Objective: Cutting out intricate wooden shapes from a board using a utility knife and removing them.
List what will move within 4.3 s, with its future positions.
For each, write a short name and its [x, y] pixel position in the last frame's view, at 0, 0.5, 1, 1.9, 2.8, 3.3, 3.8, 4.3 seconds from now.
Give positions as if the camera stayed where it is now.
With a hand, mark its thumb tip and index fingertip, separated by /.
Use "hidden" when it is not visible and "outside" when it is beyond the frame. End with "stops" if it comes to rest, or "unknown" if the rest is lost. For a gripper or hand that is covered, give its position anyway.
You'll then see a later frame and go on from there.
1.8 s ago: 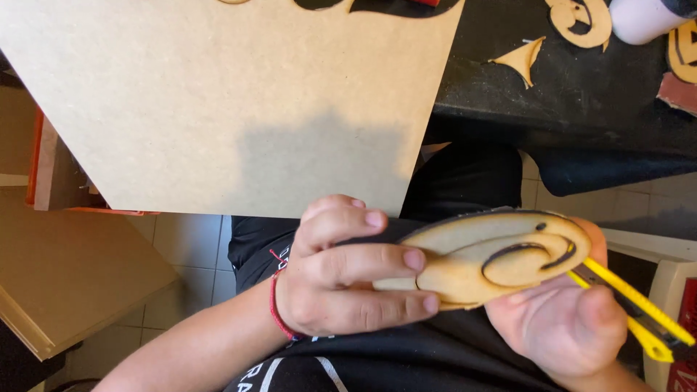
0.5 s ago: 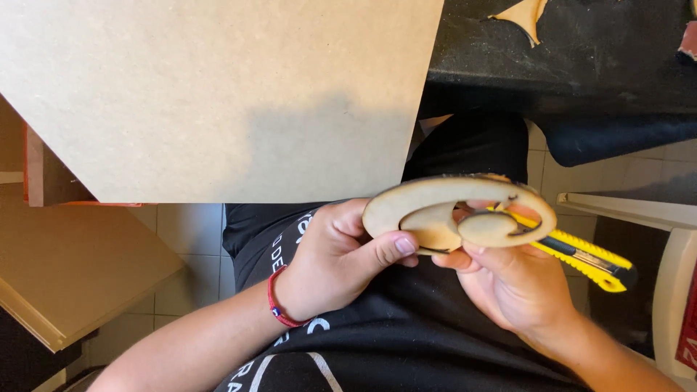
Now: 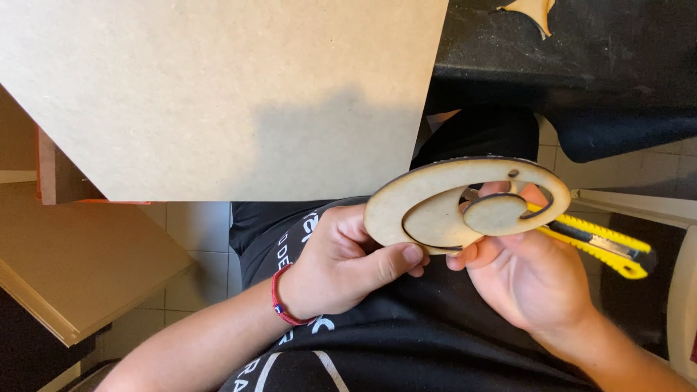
yellow utility knife: [588, 238] [564, 174] [581, 191] [584, 220] [617, 278] [529, 358] [557, 322] [512, 330]
oval wooden swirl cutout: [468, 204] [467, 219] [484, 229] [460, 217] [467, 297] [404, 294] [393, 278] [395, 289]
left hand: [418, 252]/[416, 263] [419, 249]/[417, 248] [420, 254]/[409, 267] [423, 250]/[427, 250] [409, 258]/[437, 238] [380, 200]/[406, 177] [384, 259]/[407, 214] [378, 269]/[414, 237]
right hand: [504, 229]/[515, 191] [491, 199]/[481, 176] [477, 212]/[483, 190] [520, 223]/[494, 200] [525, 289]/[545, 240] [481, 359]/[454, 323] [537, 337]/[529, 302] [477, 308]/[469, 287]

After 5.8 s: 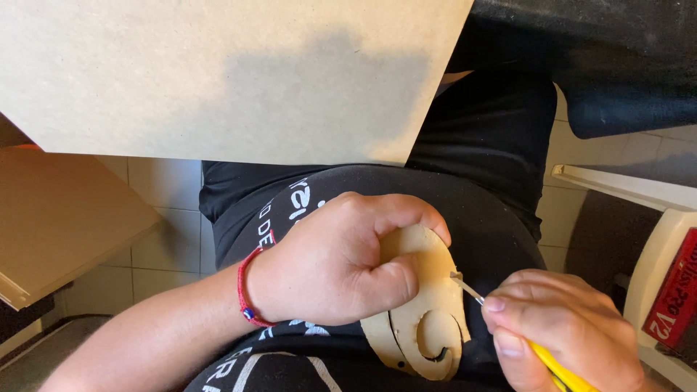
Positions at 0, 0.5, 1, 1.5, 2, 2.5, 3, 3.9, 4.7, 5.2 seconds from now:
yellow utility knife: [547, 359] [539, 367] [554, 374] [550, 366] [549, 366] [553, 367] [556, 378] [591, 317] [631, 304] [642, 285]
oval wooden swirl cutout: [417, 306] [414, 308] [421, 305] [418, 304] [419, 308] [420, 307] [425, 314] [435, 293] [450, 275] [460, 294]
left hand: [403, 264]/[443, 248] [399, 270]/[441, 254] [401, 267]/[450, 259] [403, 268]/[450, 261] [411, 271]/[446, 258] [405, 274]/[450, 263] [404, 280]/[454, 266] [437, 266]/[451, 233] [436, 240]/[453, 226] [434, 278]/[460, 228]
right hand: [500, 323]/[489, 303] [495, 316]/[485, 315] [500, 331]/[502, 317] [490, 325]/[487, 305] [491, 319]/[489, 312] [501, 324]/[500, 317] [504, 339]/[506, 323] [473, 297]/[512, 276] [492, 272]/[545, 242] [548, 285]/[551, 241]

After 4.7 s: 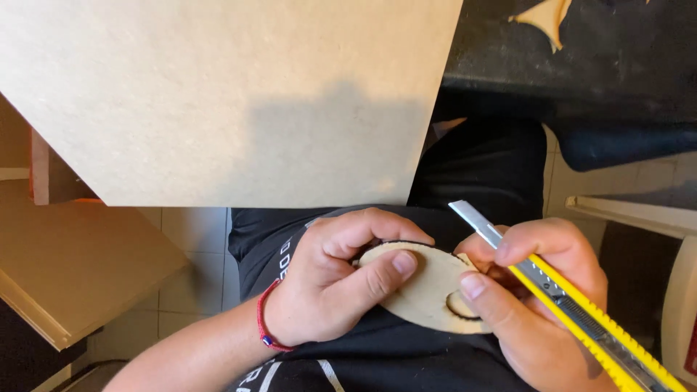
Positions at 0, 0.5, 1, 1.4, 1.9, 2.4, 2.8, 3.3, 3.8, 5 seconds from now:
yellow utility knife: [572, 307] [583, 292] [581, 330] [585, 334] [568, 343] [535, 350] [532, 324] [568, 280] [565, 292] [578, 266]
oval wooden swirl cutout: [428, 289] [438, 304] [449, 319] [444, 334] [462, 349] [440, 308] [448, 284] [445, 265] [441, 261] [450, 280]
left hand: [409, 258]/[426, 249] [410, 288]/[428, 249] [433, 363]/[431, 262] [427, 388]/[432, 293] [426, 368]/[430, 340] [440, 328]/[454, 299] [426, 276]/[437, 263] [424, 260]/[433, 251] [419, 251]/[433, 237] [446, 280]/[414, 251]
right hand: [466, 287]/[503, 260] [511, 296]/[513, 260] [595, 378]/[529, 300] [563, 336]/[505, 280] outside/[573, 375] [468, 331]/[500, 323] [464, 296]/[493, 287] [476, 258]/[494, 243] [475, 240]/[495, 240] [529, 263]/[505, 224]

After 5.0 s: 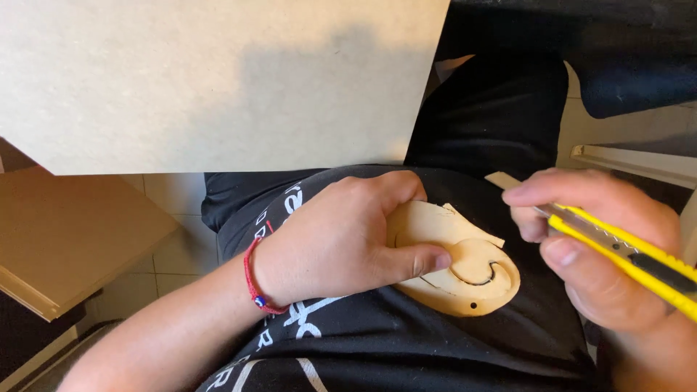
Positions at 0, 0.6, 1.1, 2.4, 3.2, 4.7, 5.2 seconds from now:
yellow utility knife: [621, 248] [602, 230] [586, 176] [582, 214] [601, 225] [674, 248] [641, 254]
oval wooden swirl cutout: [452, 261] [456, 259] [455, 264] [456, 267] [460, 270] [465, 275] [462, 277]
left hand: [447, 262]/[409, 226] [447, 258]/[408, 230] [445, 263]/[409, 239] [445, 266]/[409, 241] [450, 273]/[417, 243] [456, 278]/[424, 236] [433, 241]/[438, 222]
right hand: [554, 244]/[523, 192] [503, 242]/[500, 215] [481, 214]/[476, 196] [474, 237]/[466, 212] [496, 234]/[496, 216] [637, 261]/[613, 219] [483, 240]/[489, 224]

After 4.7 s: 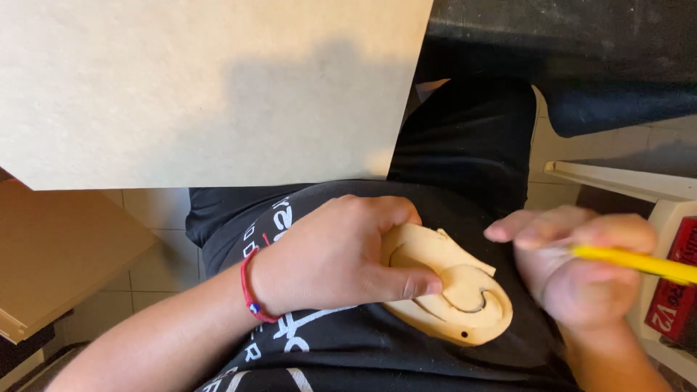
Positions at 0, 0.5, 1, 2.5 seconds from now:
yellow utility knife: [626, 259] [598, 264] [575, 279] outside
oval wooden swirl cutout: [446, 286] [443, 289] [431, 286] [433, 260]
left hand: [438, 290]/[408, 250] [415, 255]/[421, 237] [419, 260]/[416, 234] [401, 257]/[425, 215]
right hand: [596, 271]/[575, 233] [462, 254]/[467, 239] [456, 246]/[460, 239] [693, 168]/outside

